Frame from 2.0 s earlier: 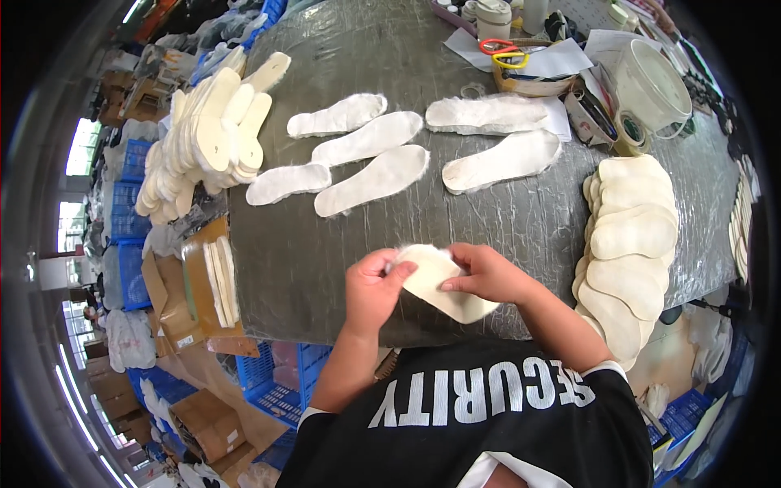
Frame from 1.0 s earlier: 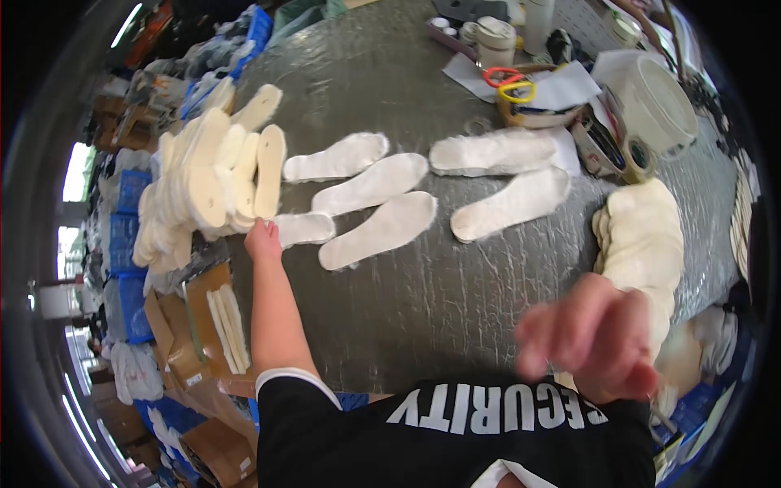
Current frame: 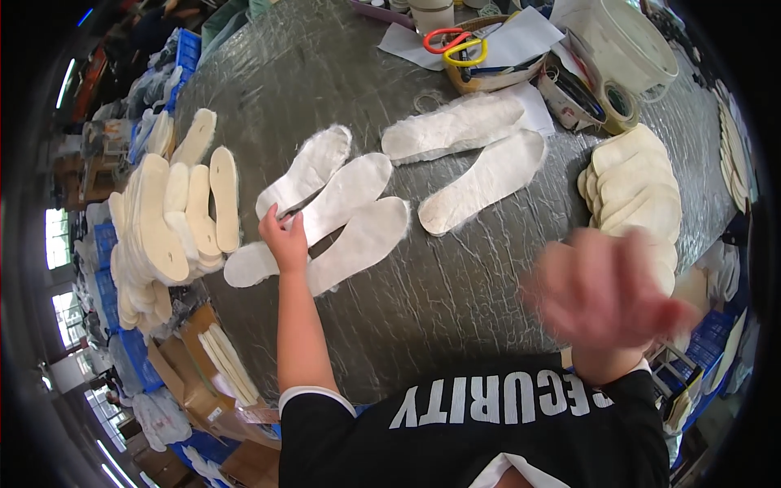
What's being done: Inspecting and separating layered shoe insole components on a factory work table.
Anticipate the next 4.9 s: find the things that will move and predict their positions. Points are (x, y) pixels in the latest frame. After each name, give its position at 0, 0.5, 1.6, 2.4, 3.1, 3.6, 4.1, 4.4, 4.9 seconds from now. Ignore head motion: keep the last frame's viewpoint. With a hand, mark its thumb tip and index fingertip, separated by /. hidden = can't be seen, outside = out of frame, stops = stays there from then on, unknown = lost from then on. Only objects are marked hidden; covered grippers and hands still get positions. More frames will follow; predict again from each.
cream felt insole marked 6: (642, 212) (642, 212) (653, 254) (564, 355) (416, 325) (319, 376) (401, 340) (431, 334) (432, 330)
white fur insole liner: (360, 244) (360, 244) (360, 244) (360, 244) (360, 244) (363, 252) (445, 318) (466, 308) (465, 311)
left hand: (297, 217)/(273, 204) (414, 268)/(411, 262) (599, 270)/(607, 263) (491, 387)/(489, 362) (436, 366)/(404, 341) (323, 389)/(331, 368) (396, 385)/(382, 361) (406, 377)/(405, 351) (403, 375)/(403, 344)
right hand: (686, 322)/(640, 319) (609, 290)/(613, 288) (623, 283)/(625, 249) (604, 292)/(575, 298) (429, 311)/(420, 289) (390, 271)/(387, 267) (465, 328)/(462, 315) (474, 299)/(460, 295) (469, 303)/(455, 298)

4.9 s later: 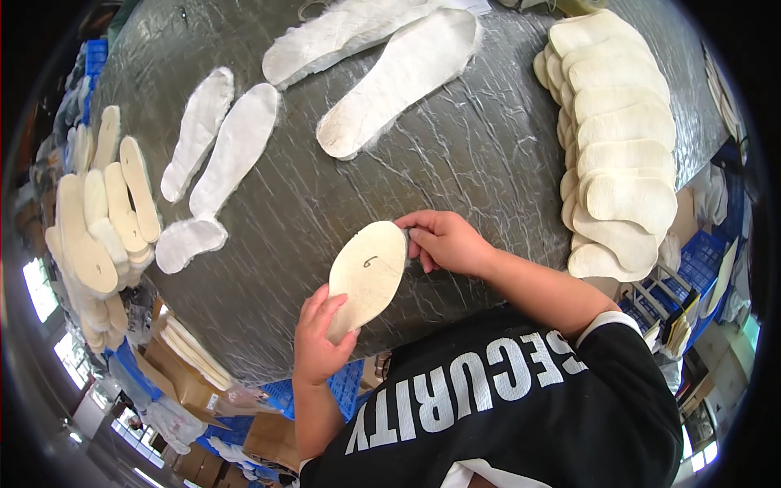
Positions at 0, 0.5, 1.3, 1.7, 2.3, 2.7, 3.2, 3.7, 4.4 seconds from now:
cream felt insole marked 6: (365, 278) (365, 279) (373, 276) (382, 280) (380, 276) (378, 249) (366, 249) (407, 253) (413, 272)
white fur insole liner: (406, 246) (406, 247) (408, 245) (334, 288) (368, 278) (380, 251) (369, 252) (408, 256) (389, 260)
left hand: (353, 333)/(342, 299) (350, 333)/(341, 298) (368, 332)/(351, 295) (377, 337)/(361, 299) (373, 335)/(361, 293) (378, 312)/(361, 270) (375, 302)/(353, 261) (404, 300)/(390, 254) (374, 289)/(365, 287)
right hand: (411, 236)/(395, 232) (410, 237)/(394, 233) (408, 242)/(400, 234) (420, 242)/(418, 232) (430, 244)/(421, 221) (437, 243)/(429, 229) (434, 252)/(424, 241) (424, 287)/(376, 253) (453, 293)/(404, 227)

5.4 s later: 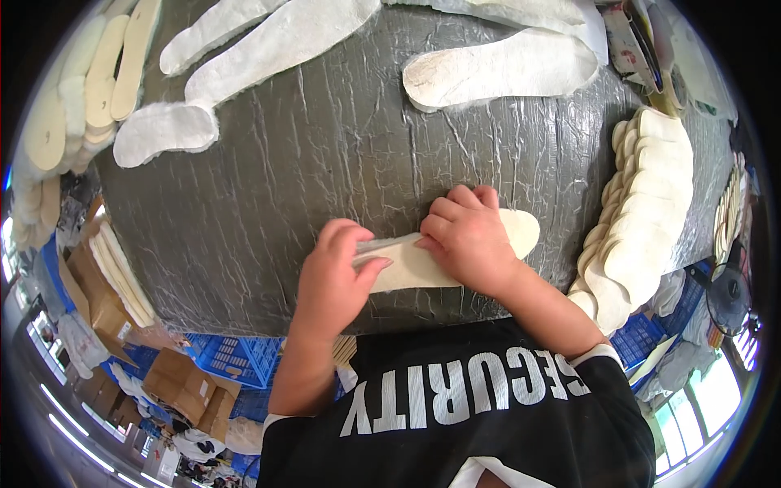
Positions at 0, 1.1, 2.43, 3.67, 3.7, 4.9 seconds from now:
cream felt insole marked 6: (433, 257) (419, 278) (432, 285) (435, 305) (438, 302) (394, 258)
white fur insole liner: (400, 243) (391, 225) (402, 237) (446, 305) (443, 301) (405, 224)
left hand: (374, 254)/(365, 239) (372, 249)/(374, 249) (398, 275)/(383, 262) (367, 265)/(366, 233) (355, 267)/(356, 220) (341, 256)/(332, 240)
right hand: (425, 247)/(430, 238) (417, 232)/(418, 228) (413, 252)/(406, 230) (396, 253)/(401, 260) (396, 244)/(400, 262) (426, 294)/(400, 237)

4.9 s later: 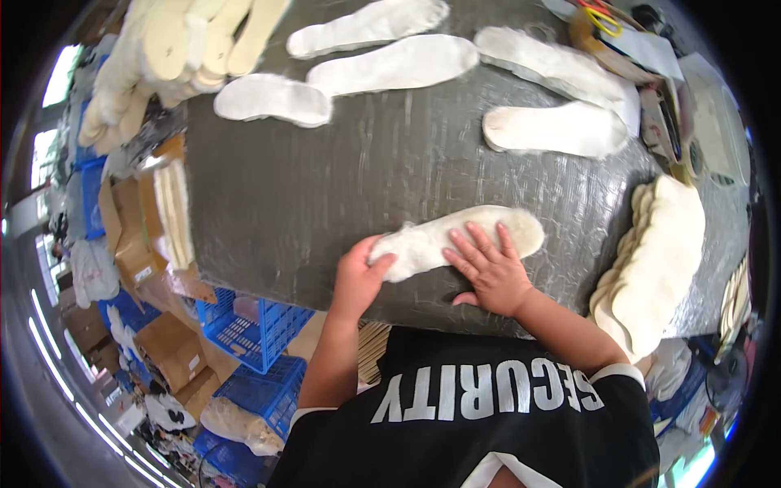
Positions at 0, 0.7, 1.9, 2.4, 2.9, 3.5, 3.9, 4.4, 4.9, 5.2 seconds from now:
cream felt insole marked 6: (451, 244) (148, 255) (170, 223) stops
white fur insole liner: (451, 240) (156, 246) hidden hidden hidden hidden hidden hidden hidden hidden
cream felt insole marked 6: (639, 301) (639, 301) (633, 317) (691, 354) (562, 292) (352, 247) (413, 240) (467, 261) stops
white fur insole liner: (555, 129) (555, 129) (555, 129) (555, 129) (555, 129) (497, 187) (477, 258) (484, 265) (503, 273) (498, 270)
left hand: (392, 254)/(387, 240) (152, 290)/(148, 283) (579, 290)/(587, 279) (591, 282)/(592, 274) (543, 229)/(578, 248) (301, 283)/(357, 244) (394, 294)/(384, 242) (435, 317)/(425, 251) (431, 317)/(430, 257) (430, 315)/(429, 257)
right hand: (455, 306)/(445, 250) (502, 275)/(500, 250) (597, 331)/(624, 322) (683, 363)/(687, 361) (518, 345)/(530, 336) (453, 230)/(455, 226) (410, 305)/(409, 299) (509, 242)/(517, 212) (523, 244)/(537, 227) (527, 233)/(523, 235)

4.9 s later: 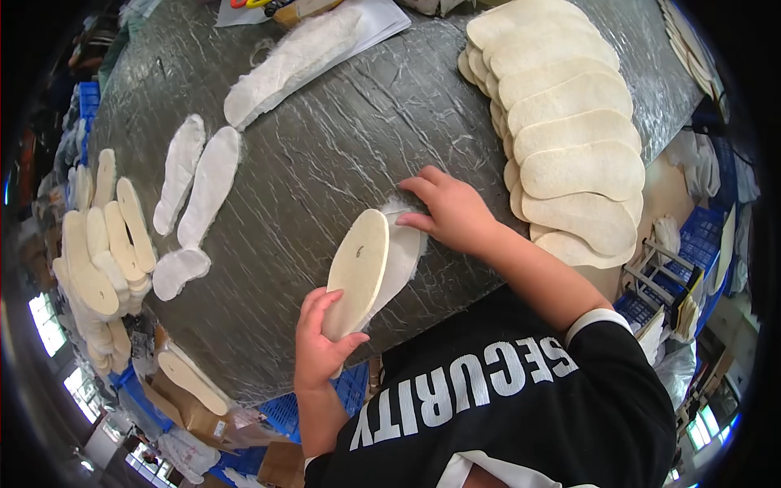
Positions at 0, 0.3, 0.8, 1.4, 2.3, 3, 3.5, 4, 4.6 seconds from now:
cream felt insole marked 6: (356, 276) (357, 278) (343, 277) (346, 283) (361, 287) (364, 283) (383, 273) (397, 278) (405, 264)
white fur insole liner: (397, 262) (397, 261) (383, 268) (387, 264) (402, 250) (408, 242) (367, 241) (363, 254) (374, 237)
left hand: (369, 340)/(337, 294) (370, 338)/(338, 294) (357, 338)/(330, 295) (364, 344)/(332, 303) (367, 348)/(341, 308) (367, 336)/(347, 296) (379, 328)/(364, 293) (377, 323)/(355, 303) (372, 302)/(362, 295)
right hand: (400, 220)/(407, 192) (402, 205)/(406, 207) (395, 229)/(395, 231) (396, 217)/(396, 222) (390, 222)/(388, 228) (407, 207)/(390, 223) (408, 251)/(395, 214) (425, 258)/(405, 214) (440, 245)/(433, 201)

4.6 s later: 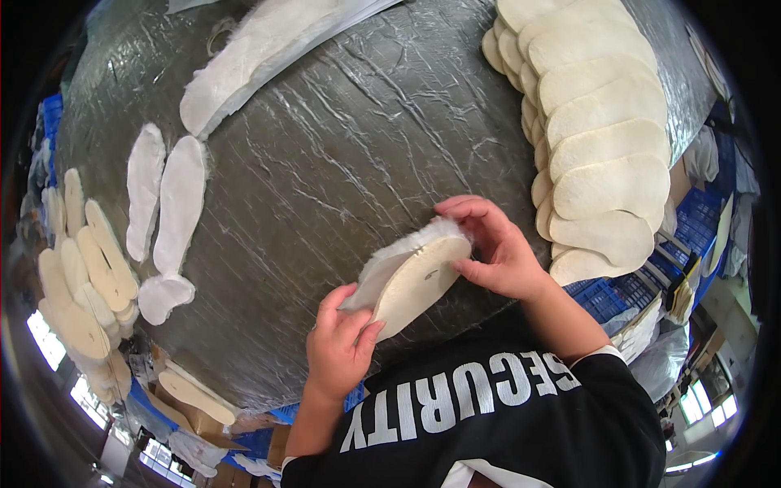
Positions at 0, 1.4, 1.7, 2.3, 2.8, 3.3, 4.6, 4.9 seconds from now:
cream felt insole marked 6: (416, 287) (351, 273) (352, 272) (371, 267) (382, 269) (389, 255) (429, 313) (427, 314)
white fur insole liner: (383, 268) (395, 274) (394, 276) (402, 276) (410, 277) (415, 264) (419, 301) (438, 285)
left hand: (379, 326)/(368, 319) (318, 282)/(319, 261) (321, 280)/(324, 260) (346, 284)/(355, 265) (358, 276)/(352, 255) (365, 267)/(357, 246) (390, 320)/(386, 309) (429, 302)/(427, 290)
right hand: (456, 265)/(448, 215) (426, 250)/(425, 254) (420, 251)/(416, 248) (415, 242)/(411, 244) (430, 244)/(429, 252) (441, 233)/(435, 239) (464, 306)/(445, 242) (459, 302)/(447, 232)

